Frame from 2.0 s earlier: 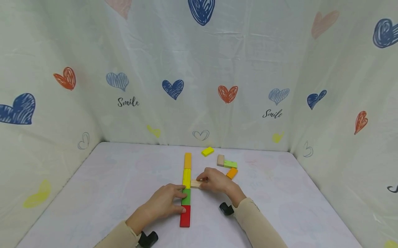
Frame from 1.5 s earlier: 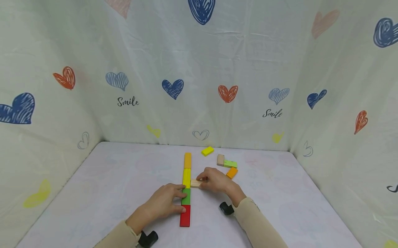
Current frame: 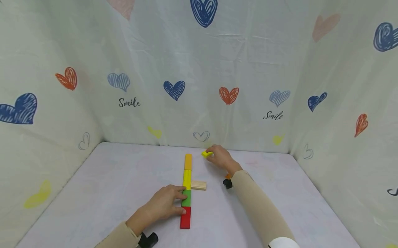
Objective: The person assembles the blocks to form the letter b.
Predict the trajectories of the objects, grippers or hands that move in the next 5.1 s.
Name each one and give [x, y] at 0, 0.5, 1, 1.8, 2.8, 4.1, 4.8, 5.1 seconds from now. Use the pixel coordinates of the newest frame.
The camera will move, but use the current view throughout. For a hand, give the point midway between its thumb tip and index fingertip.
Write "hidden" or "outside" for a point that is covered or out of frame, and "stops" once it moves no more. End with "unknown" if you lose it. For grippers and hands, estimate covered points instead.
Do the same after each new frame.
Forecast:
yellow block: [208, 153] [208, 152] [207, 154] [206, 159] [207, 169] [214, 180] [214, 186] [214, 187]
right hand: [204, 157] [203, 153] [204, 156] [204, 159] [206, 170] [213, 183] [213, 189] [213, 190]

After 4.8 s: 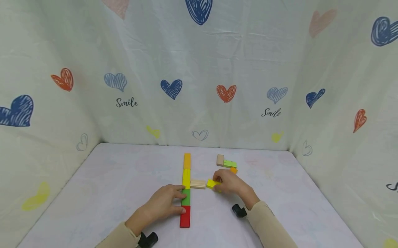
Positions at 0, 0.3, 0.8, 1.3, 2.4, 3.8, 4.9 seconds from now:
right hand: [212, 187] [212, 188] [211, 189] [210, 189] [210, 189] [222, 172] [229, 176]

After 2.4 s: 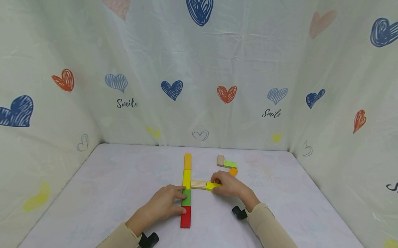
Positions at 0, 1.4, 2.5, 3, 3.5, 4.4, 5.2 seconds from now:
orange block: [233, 172] [233, 172] [232, 174] [232, 175] [231, 185] [229, 193] [228, 195]
right hand: [210, 189] [223, 172] [229, 176] [229, 178] [227, 187] [226, 195] [226, 199]

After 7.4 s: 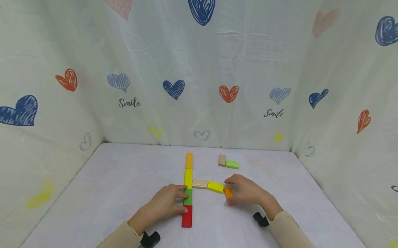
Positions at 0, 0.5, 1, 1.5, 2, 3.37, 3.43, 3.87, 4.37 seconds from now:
right hand: [223, 194] [228, 200] [227, 200] [226, 200] [227, 192] [221, 163] [221, 163] [220, 164] [216, 168]

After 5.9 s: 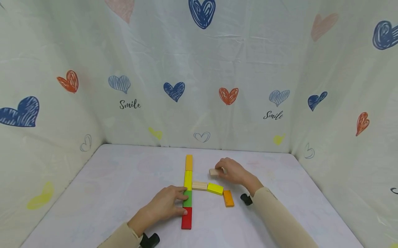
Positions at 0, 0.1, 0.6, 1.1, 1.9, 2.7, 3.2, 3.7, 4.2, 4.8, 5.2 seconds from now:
plain wooden block: [215, 172] [215, 173] [211, 191] [205, 215] [200, 222] stops
right hand: [215, 174] [214, 175] [210, 195] [205, 219] [199, 227] [197, 228] [197, 228] [198, 217] [215, 177] [226, 168] [228, 166]

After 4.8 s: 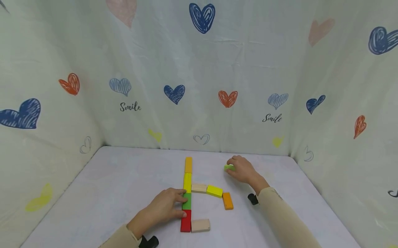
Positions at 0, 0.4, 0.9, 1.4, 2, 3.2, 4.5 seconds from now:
light green block: [229, 167] [229, 167] [230, 168] [230, 168] [227, 170] [218, 195] [216, 214]
right hand: [225, 170] [228, 168] [229, 170] [229, 171] [226, 172] [217, 197] [215, 218]

